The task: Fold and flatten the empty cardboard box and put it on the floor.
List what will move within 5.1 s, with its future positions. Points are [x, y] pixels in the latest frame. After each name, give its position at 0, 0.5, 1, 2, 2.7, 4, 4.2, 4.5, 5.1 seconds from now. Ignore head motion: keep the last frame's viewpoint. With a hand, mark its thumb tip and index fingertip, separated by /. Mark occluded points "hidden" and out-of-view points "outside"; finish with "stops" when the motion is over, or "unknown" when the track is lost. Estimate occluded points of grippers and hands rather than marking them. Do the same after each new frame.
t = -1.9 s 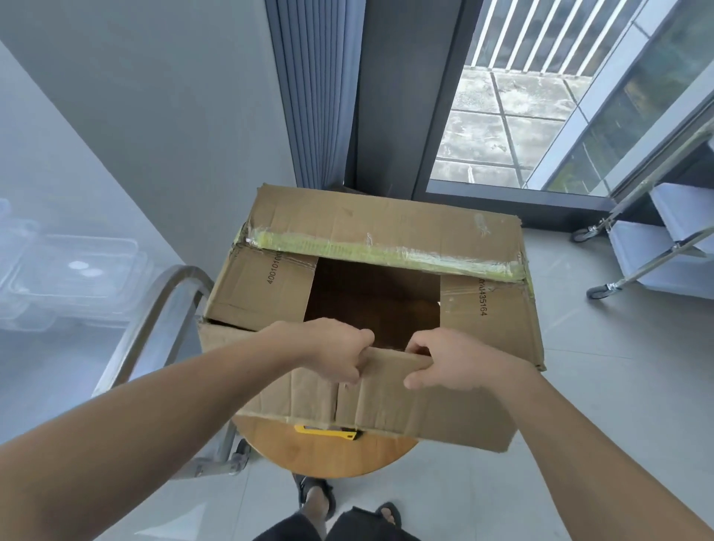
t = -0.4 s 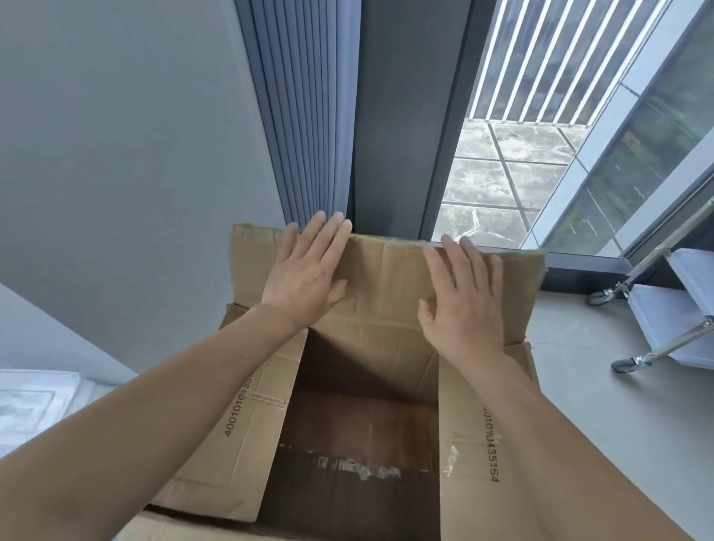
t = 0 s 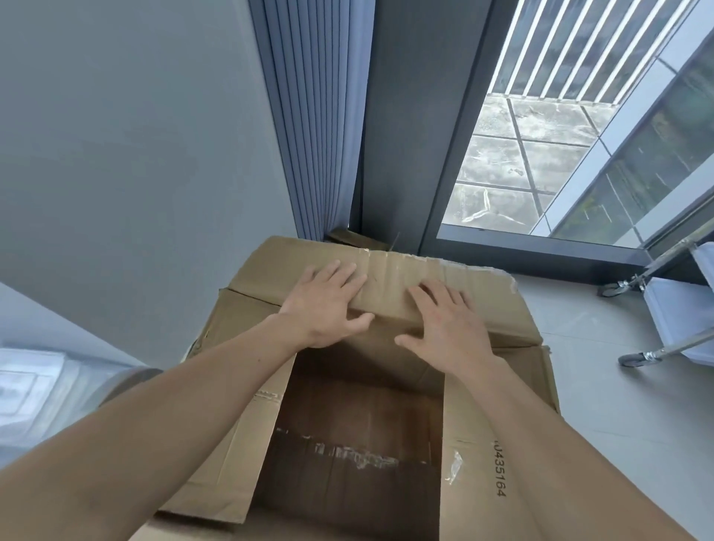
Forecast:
large cardboard box with purple stripe: [363, 402] [361, 412] [354, 416] [341, 464] [273, 468] [320, 473] [337, 472] [333, 456] [343, 489]
left hand: [371, 314]/[365, 270] [365, 321]/[341, 314] [335, 320]/[336, 290] [189, 363]/[200, 331] [61, 382]/[68, 386] [210, 386]/[215, 328] [279, 391]/[287, 345] [381, 425]/[395, 396] [435, 368]/[445, 344]
right hand: [394, 329]/[408, 285] [399, 325]/[414, 325] [397, 324]/[407, 299] [243, 388]/[282, 358] [145, 402]/[138, 377] [306, 428]/[322, 393] [363, 447]/[382, 400] [422, 482]/[436, 424] [470, 489]/[496, 411]

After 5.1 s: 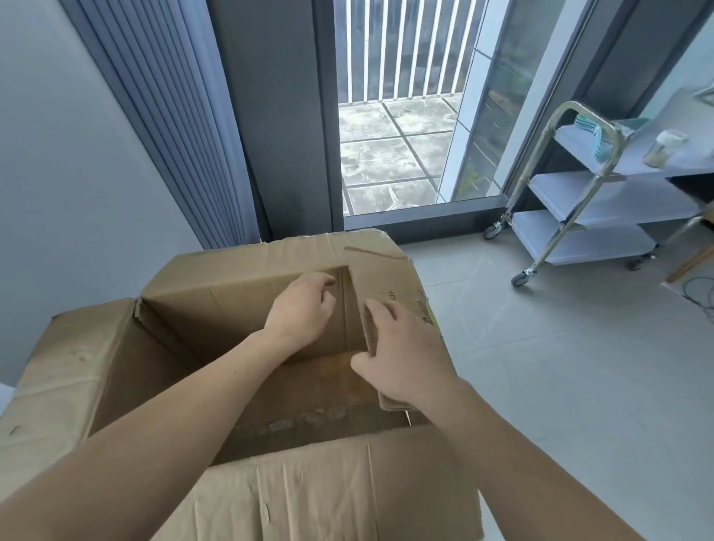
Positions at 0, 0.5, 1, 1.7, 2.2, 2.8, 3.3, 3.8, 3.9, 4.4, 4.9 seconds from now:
large cardboard box with purple stripe: [273, 390] [300, 361] [295, 373] [298, 397] [296, 402] [292, 401] [307, 357] [352, 308] [354, 305] [356, 334] [322, 369]
left hand: [326, 292]/[332, 276] [450, 299]/[447, 265] [446, 303]/[447, 302] [293, 323]/[283, 290] [165, 376]/[133, 342] [122, 400]/[110, 380] [98, 314]/[93, 308] [137, 223]/[138, 226] [152, 218]/[157, 226] [229, 241]/[233, 252] [229, 294]/[225, 297]
right hand: [360, 351]/[368, 300] [526, 319]/[508, 315] [446, 353]/[465, 348] [443, 348]/[448, 328] [438, 333]/[440, 309] [430, 336]/[437, 328] [461, 305]/[461, 297] [500, 292]/[484, 263] [503, 307]/[487, 273] [482, 389]/[454, 345] [426, 473]/[404, 410]

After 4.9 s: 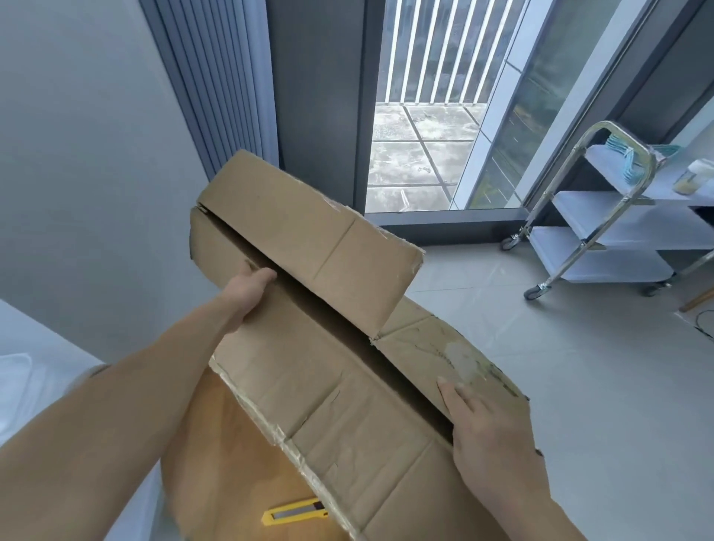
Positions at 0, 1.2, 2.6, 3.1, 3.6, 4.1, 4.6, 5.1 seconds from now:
large cardboard box with purple stripe: [357, 351] [343, 405] [336, 424] [332, 433] [335, 436] [353, 425] [358, 405] [351, 397]
left hand: [272, 271]/[265, 273] [250, 405]/[228, 389] [308, 516]/[290, 482] [304, 503]/[289, 486] [305, 540]/[292, 497] [350, 527]/[328, 507] [382, 450]/[360, 422] [383, 365]/[364, 349]
right hand: [456, 460]/[439, 398] outside/[361, 489] [364, 534]/[360, 500] [371, 508]/[377, 478] outside/[352, 533] outside/[365, 515] [417, 443]/[410, 415] [406, 368]/[405, 354]

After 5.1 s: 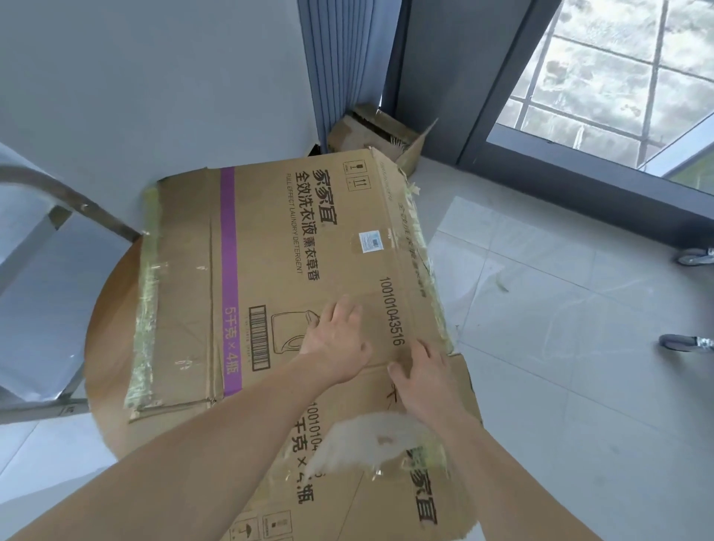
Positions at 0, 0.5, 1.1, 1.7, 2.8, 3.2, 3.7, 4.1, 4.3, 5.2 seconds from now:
large cardboard box with purple stripe: [301, 351] [322, 324] [320, 324] [322, 334] [272, 341] [266, 348] [267, 347] [266, 348] [274, 349] [302, 344]
left hand: [364, 337]/[356, 301] [390, 287]/[378, 265] [392, 288]/[378, 269] [370, 302]/[352, 275] [179, 345]/[155, 320] [170, 350]/[139, 350] [171, 336]/[141, 354] [156, 330]/[132, 335] [166, 327]/[152, 334] [185, 323]/[177, 312]
right hand: [393, 358]/[408, 337] [427, 293]/[438, 286] [426, 287]/[425, 302] [464, 289]/[479, 281] [378, 330]/[404, 277] [374, 331]/[399, 278] [379, 327]/[400, 278] [380, 327]/[400, 276] [386, 326]/[405, 277] [401, 299]/[413, 285]

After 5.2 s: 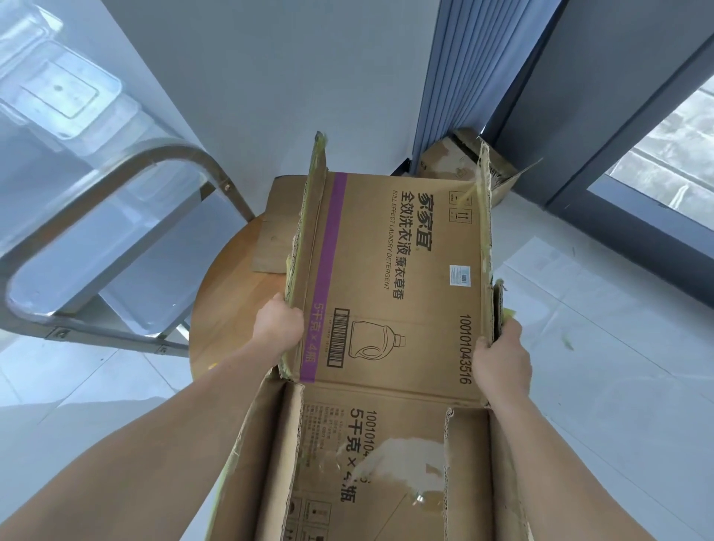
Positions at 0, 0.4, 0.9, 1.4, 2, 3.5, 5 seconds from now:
large cardboard box with purple stripe: [385, 357] [400, 357] [386, 442] outside outside outside outside
left hand: [289, 310]/[281, 297] [289, 303]/[294, 299] [221, 354]/[233, 347] outside/[13, 521] outside unknown
right hand: [489, 341]/[502, 330] [529, 334]/[536, 319] [588, 403]/[601, 369] [546, 513]/[577, 436] [167, 486]/[241, 351] outside outside

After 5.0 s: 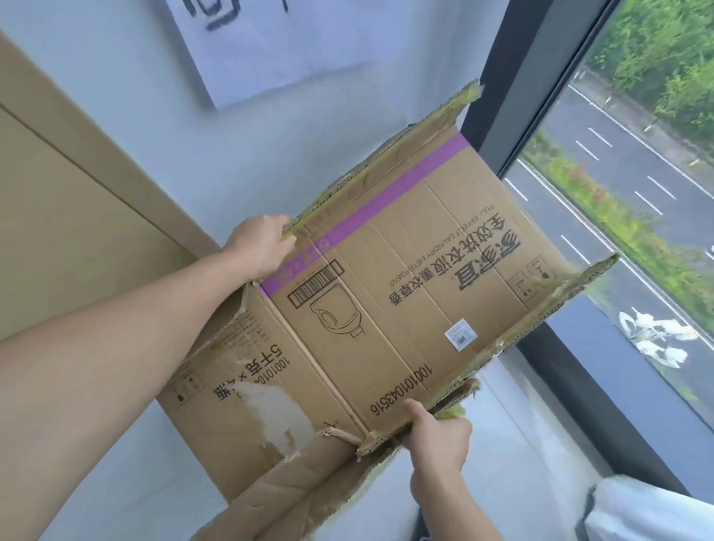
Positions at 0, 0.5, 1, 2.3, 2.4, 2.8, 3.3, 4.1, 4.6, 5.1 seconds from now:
large cardboard box with purple stripe: [363, 323] [364, 337] [368, 335] [377, 355] [375, 351] [379, 357] [372, 354] stops
left hand: [291, 233]/[287, 219] [327, 265]/[325, 250] [320, 282]/[314, 255] [374, 401]/[363, 397] [372, 400]/[361, 392] [376, 406]/[369, 395] [383, 426]/[378, 412] [407, 466]/[394, 426] [384, 466]/[383, 422] [376, 456]/[384, 415]
right hand: [398, 400]/[416, 417] [385, 388]/[396, 398] [376, 396]/[390, 402] [448, 365]/[428, 375] [450, 358]/[429, 365] [450, 382]/[449, 384] [448, 386]/[457, 398] [455, 423]/[457, 421] [408, 428]/[430, 402] [404, 416]/[423, 393]

